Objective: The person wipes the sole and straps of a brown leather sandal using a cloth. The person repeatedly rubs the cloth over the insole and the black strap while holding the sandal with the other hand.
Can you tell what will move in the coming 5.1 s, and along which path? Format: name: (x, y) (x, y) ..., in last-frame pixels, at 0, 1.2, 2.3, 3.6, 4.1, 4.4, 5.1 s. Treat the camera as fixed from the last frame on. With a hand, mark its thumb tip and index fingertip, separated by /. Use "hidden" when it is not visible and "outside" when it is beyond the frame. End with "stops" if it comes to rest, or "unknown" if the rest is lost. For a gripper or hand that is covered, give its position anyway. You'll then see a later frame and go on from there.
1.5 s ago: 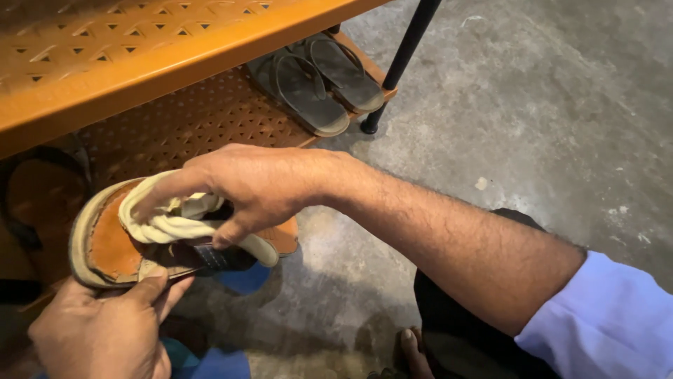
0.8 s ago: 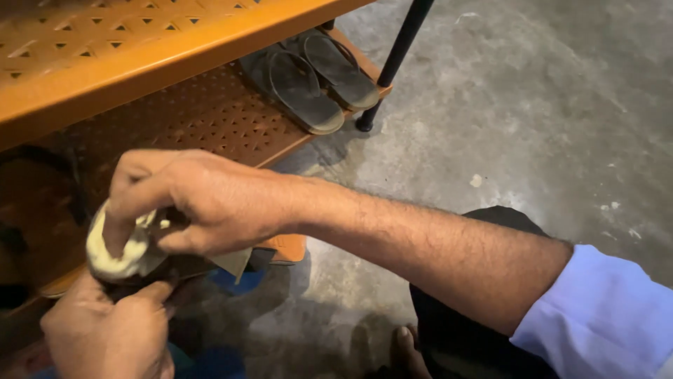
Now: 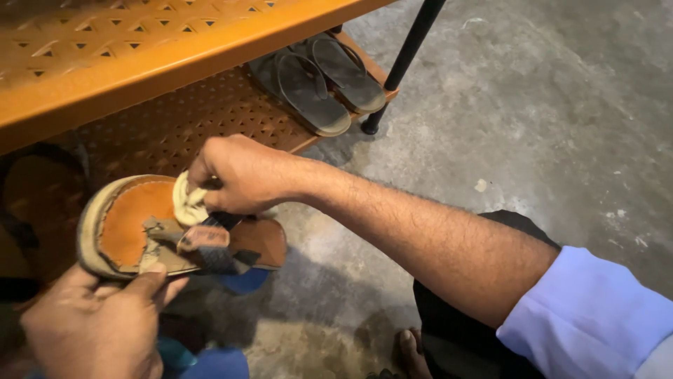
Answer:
brown leather sandal with black strap: (179, 234) (154, 234) (121, 231) (137, 238) (125, 232) (140, 225) (162, 224)
pale yellow cloth: (191, 200) (232, 198) (230, 192) (195, 180) (198, 208) (206, 209) (195, 216)
left hand: (155, 264)/(144, 249) (119, 274)/(106, 246) (91, 266)/(79, 250) (108, 278)/(95, 256) (103, 274)/(76, 261) (116, 262)/(102, 246) (138, 262)/(132, 246)
right hand: (204, 202)/(186, 197) (221, 176)/(231, 158) (239, 207)/(228, 202) (201, 180)/(188, 159) (213, 207)/(194, 171) (222, 233)/(185, 204) (207, 201)/(189, 198)

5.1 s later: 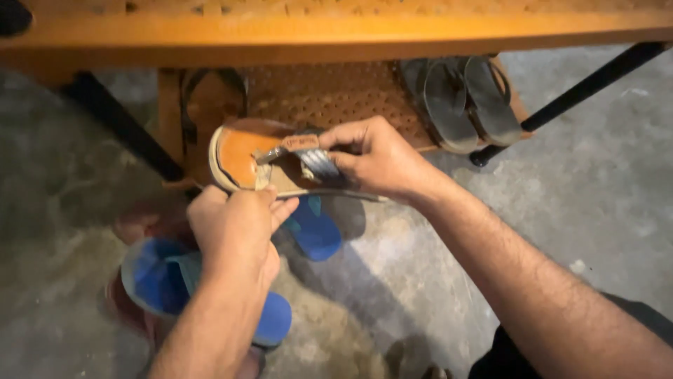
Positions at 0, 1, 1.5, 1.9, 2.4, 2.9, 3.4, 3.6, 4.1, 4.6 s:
brown leather sandal with black strap: (294, 163) (305, 148) (319, 151) (317, 155) (320, 166) (307, 163) (304, 165) stops
pale yellow cloth: (316, 168) (353, 137) (358, 152) (368, 157) (364, 169) (353, 169) (312, 173) (345, 162) (361, 164) (346, 162)
left hand: (268, 186)/(266, 172) (282, 179)/(277, 158) (287, 176)/(276, 140) (284, 176)/(276, 148) (293, 188)/(287, 160) (278, 185)/(275, 159) (283, 191)/(279, 164) (281, 191)/(278, 167) (274, 190)/(268, 164) (277, 191)/(272, 168)
right hand: (330, 159)/(316, 151) (347, 153)/(331, 133) (349, 155)/(340, 144) (372, 160)/(364, 149) (367, 172)/(360, 156) (366, 174)/(346, 157) (338, 167)/(329, 156) (355, 167)/(349, 156) (358, 171)/(358, 161) (348, 168)/(347, 155)

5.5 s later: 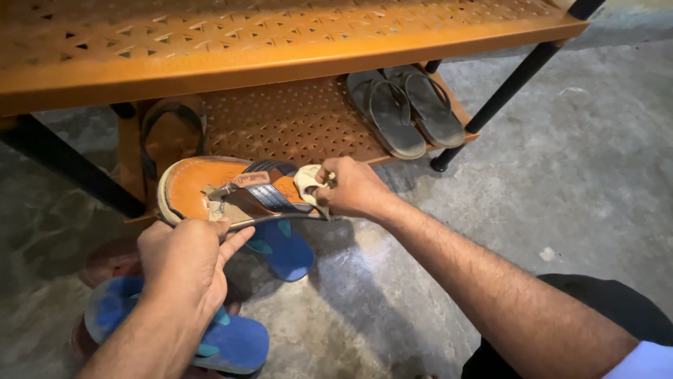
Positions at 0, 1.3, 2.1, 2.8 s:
brown leather sandal with black strap: (249, 192) (219, 190) (226, 202) (231, 210)
pale yellow cloth: (311, 185) (254, 198) (244, 173) (243, 183)
left hand: (223, 222)/(219, 200) (216, 215)/(207, 193) (227, 220)/(219, 204) (233, 223)/(228, 210)
right hand: (318, 197)/(321, 185) (274, 218)/(267, 209) (269, 178)/(248, 150) (275, 202)/(261, 180)

